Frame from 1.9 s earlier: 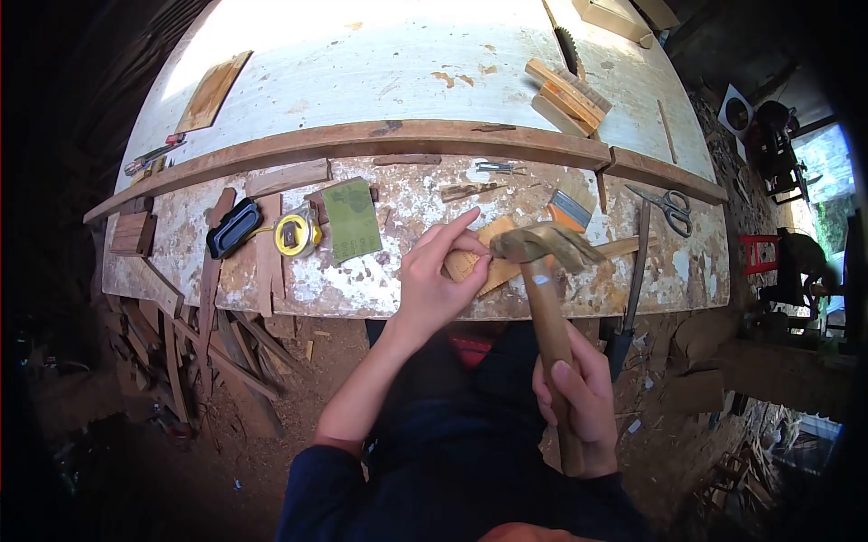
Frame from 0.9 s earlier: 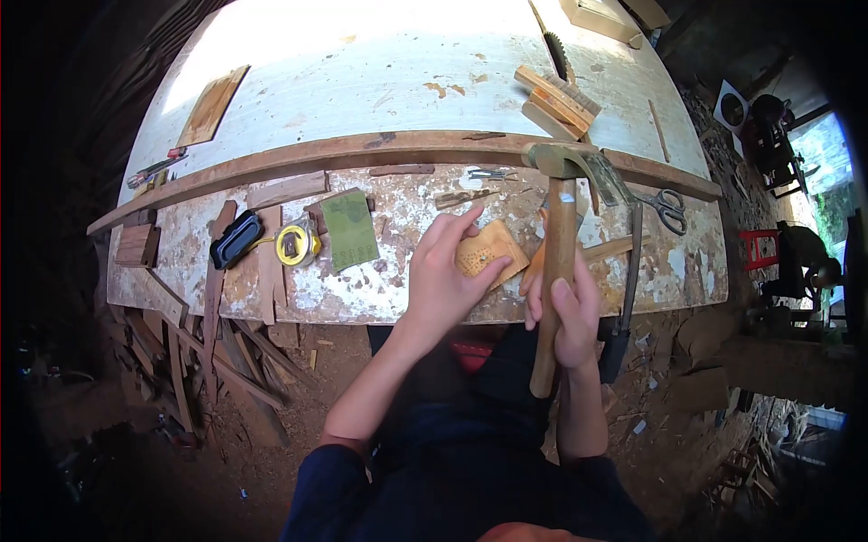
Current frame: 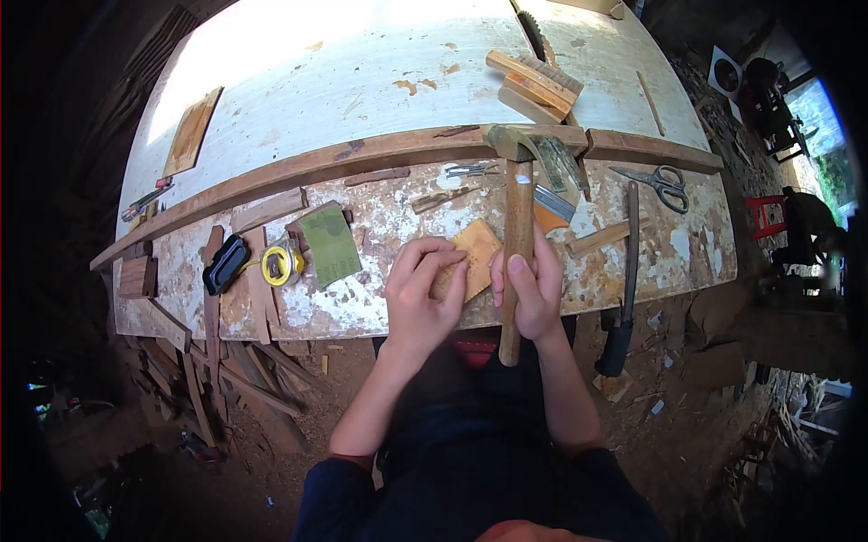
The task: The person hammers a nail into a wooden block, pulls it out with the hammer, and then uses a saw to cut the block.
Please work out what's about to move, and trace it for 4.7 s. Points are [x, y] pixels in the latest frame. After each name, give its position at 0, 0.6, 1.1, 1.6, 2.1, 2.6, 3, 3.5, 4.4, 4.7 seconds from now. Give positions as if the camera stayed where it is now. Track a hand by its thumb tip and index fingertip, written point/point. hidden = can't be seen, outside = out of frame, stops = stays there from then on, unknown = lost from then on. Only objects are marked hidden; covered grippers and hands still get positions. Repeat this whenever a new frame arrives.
claw hammer with wooden handle: [519, 224] [515, 224] [514, 224] [514, 225] [516, 226] [566, 250] [525, 351] [506, 339] [566, 339] [544, 308]
left hand: [463, 266]/[459, 258] [457, 269]/[459, 258] [451, 273]/[455, 265] [451, 272]/[453, 265] [455, 279]/[459, 270] [455, 281]/[455, 258] [457, 284]/[444, 241] [458, 283]/[441, 240] stops
right hand: [511, 255]/[508, 205] [507, 255]/[506, 205] [512, 250]/[502, 211] [510, 252]/[503, 208] [507, 254]/[506, 204] [567, 299]/[537, 239] [539, 414]/[513, 346] [516, 381]/[504, 335] [561, 397]/[524, 331] [553, 366]/[524, 304]

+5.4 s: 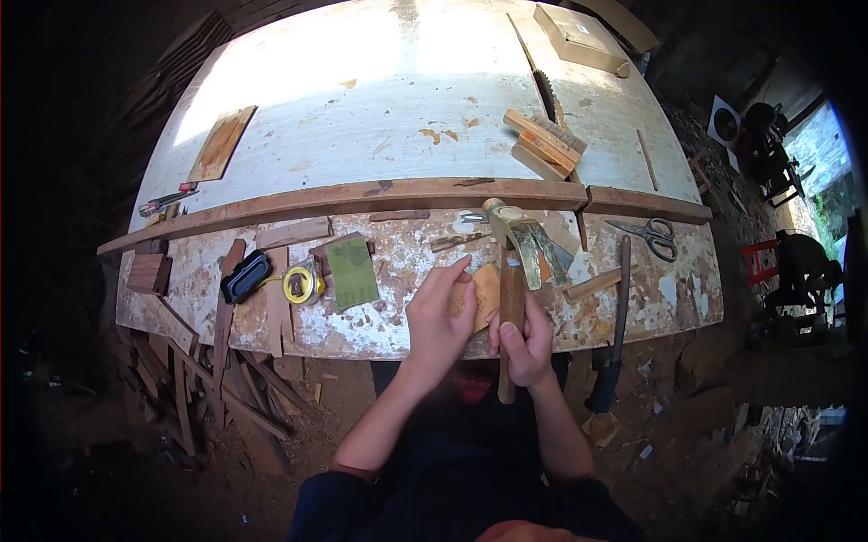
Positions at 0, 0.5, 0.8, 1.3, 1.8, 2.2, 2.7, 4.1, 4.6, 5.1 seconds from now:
claw hammer with wooden handle: [513, 282] [504, 279] [503, 282] [500, 281] [501, 282] [502, 281] [512, 280] [508, 343] [538, 348] [515, 345]
small square wooden block with dotted pattern: [483, 294] [479, 294] [472, 300] [470, 308] stops
left hand: [476, 290]/[469, 260] [466, 287]/[466, 262] [475, 303]/[465, 288] [447, 304]/[442, 300] [454, 298]/[454, 288] [458, 292]/[461, 282] [459, 296]/[457, 269] [458, 299]/[446, 260] stops
right hand: [500, 323]/[500, 281] [495, 318]/[508, 267] [493, 317]/[504, 273] [491, 317]/[500, 272] [491, 317]/[501, 273] [492, 317]/[502, 273] [506, 320]/[506, 274] [512, 385]/[505, 341] [537, 405]/[521, 351] [516, 383]/[511, 348]

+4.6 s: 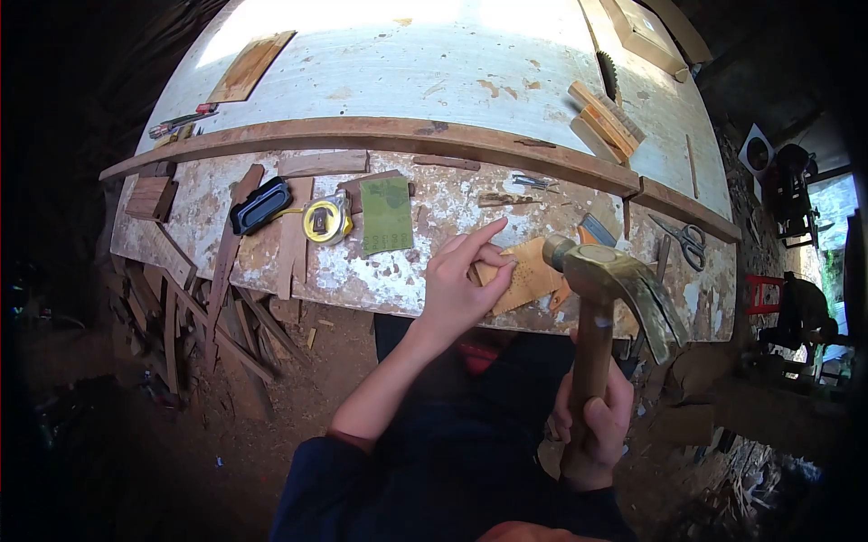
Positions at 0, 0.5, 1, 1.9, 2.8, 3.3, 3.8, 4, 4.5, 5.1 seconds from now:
claw hammer with wooden handle: [594, 332] [561, 323] [569, 258] [562, 254] stops
left hand: [506, 268]/[503, 222] [507, 269]/[502, 221] [531, 256]/[524, 213] [529, 236]/[527, 209] [527, 272]/[522, 247] [522, 261]/[526, 250] [517, 255]/[518, 244] [517, 252]/[518, 243] [513, 253]/[518, 242] [517, 263]/[528, 253]
right hand: [588, 392]/[571, 331] [562, 364]/[551, 326] [564, 288]/[557, 242] [553, 294]/[555, 243] [553, 292]/[549, 258] [549, 292]/[550, 254] stops

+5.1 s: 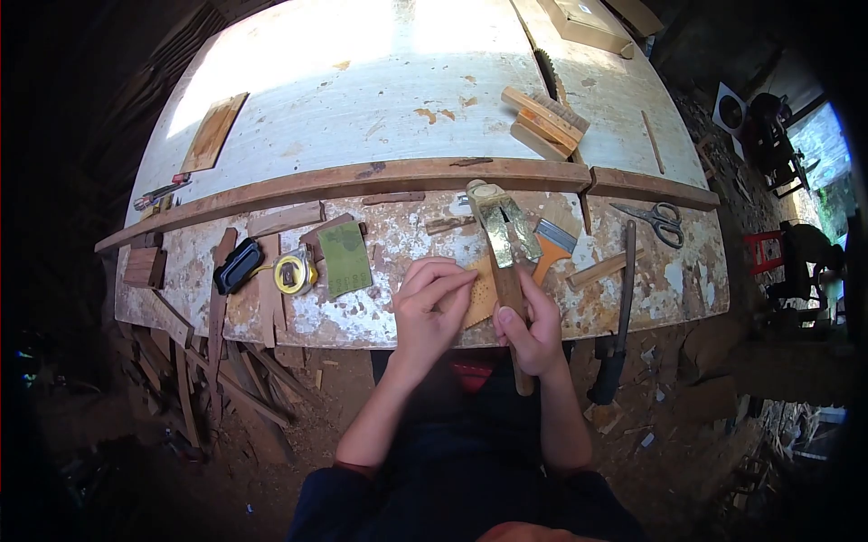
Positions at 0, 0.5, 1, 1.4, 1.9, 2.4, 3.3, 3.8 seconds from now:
claw hammer with wooden handle: [506, 268] [533, 274] [528, 345] [513, 344] [523, 338] [525, 338] [584, 373] [560, 293]
left hand: [466, 283]/[473, 272] [467, 284]/[472, 269] [461, 285]/[453, 241] [462, 285]/[453, 241] [463, 285]/[453, 243] [471, 291]/[449, 240] [490, 321]/[432, 240] [494, 298]/[462, 227]
right hand: [498, 310]/[502, 263] [527, 313]/[520, 263] [521, 397]/[515, 339] [512, 382]/[505, 334] [522, 382]/[509, 335] [529, 394]/[516, 337] [561, 425]/[537, 355] [558, 330]/[534, 285]

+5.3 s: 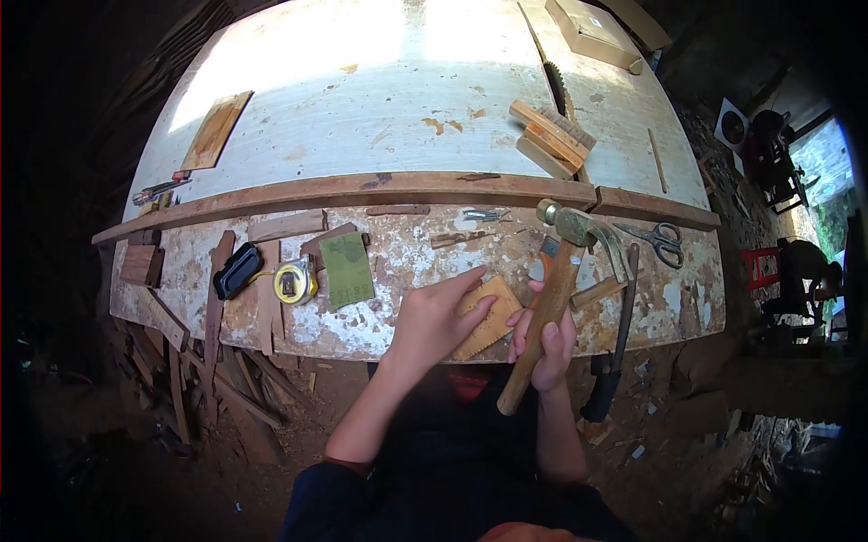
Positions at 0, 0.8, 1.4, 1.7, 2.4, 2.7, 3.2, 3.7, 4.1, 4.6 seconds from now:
claw hammer with wooden handle: [555, 291] [548, 296] [546, 296] [546, 296] [540, 294] [542, 295] [609, 245] [598, 254] stops
hacksaw blade with black cloth-wrapped handle: [623, 328] [623, 328] [623, 328] [623, 328] [623, 328] [623, 328] [623, 328] [623, 328] [619, 339] [642, 338]
left hand: [491, 300]/[482, 266] [482, 303]/[478, 289] [475, 313]/[476, 304] [478, 317]/[480, 311] [457, 301]/[453, 295] [463, 318]/[437, 266] [483, 357]/[470, 299] [481, 356]/[468, 298] [482, 359]/[467, 295] [472, 355]/[467, 295]
right hand: [554, 321]/[533, 281] [545, 327]/[528, 286] [539, 330]/[528, 285] [539, 330]/[527, 285] [533, 328]/[523, 283] [534, 327]/[524, 282] [601, 243]/[615, 222] [628, 287]/[638, 272] [606, 391]/[599, 403] [607, 394]/[600, 383]

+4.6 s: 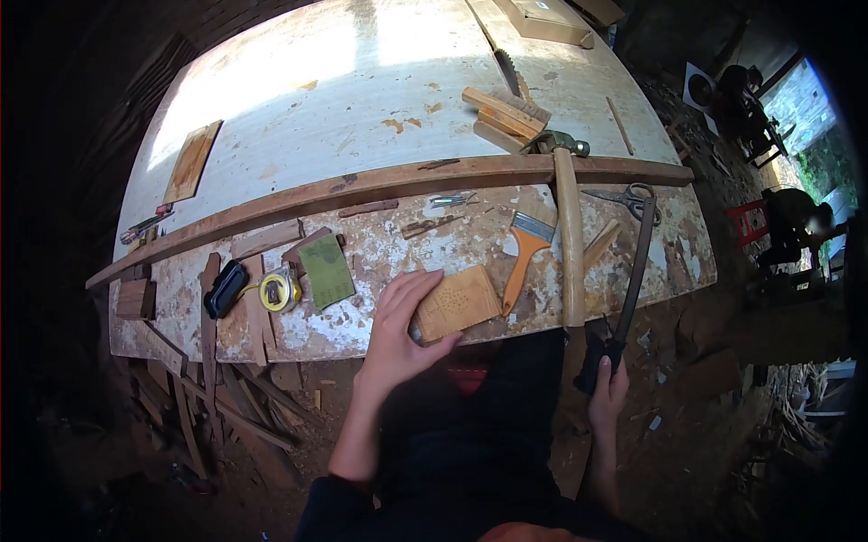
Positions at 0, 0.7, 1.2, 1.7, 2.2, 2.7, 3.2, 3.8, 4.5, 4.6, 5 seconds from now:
hacksaw blade with black cloth-wrapped handle: [631, 298] [493, 320] [461, 316] [376, 337] [399, 332] [381, 337] [365, 301] [388, 320] [374, 310] [370, 309] [413, 307]
left hand: [456, 335]/[439, 274] [452, 342]/[417, 282] [464, 377]/[454, 344] [435, 361]/[442, 335] [423, 354]/[466, 354] [411, 341]/[442, 344] [405, 313]/[437, 301] [408, 330]/[455, 320] [408, 320]/[434, 333] [407, 318]/[431, 330] [471, 349]/[480, 352]
right hand: [605, 359]/[596, 350] [504, 385]/[507, 379] [491, 390]/[491, 374] [480, 389]/[467, 355] [474, 382]/[458, 375] [498, 341]/[514, 348] [440, 384]/[434, 367] [494, 392]/[457, 365] [464, 370]/[455, 352] [461, 371]/[454, 352] [474, 375]/[489, 360]

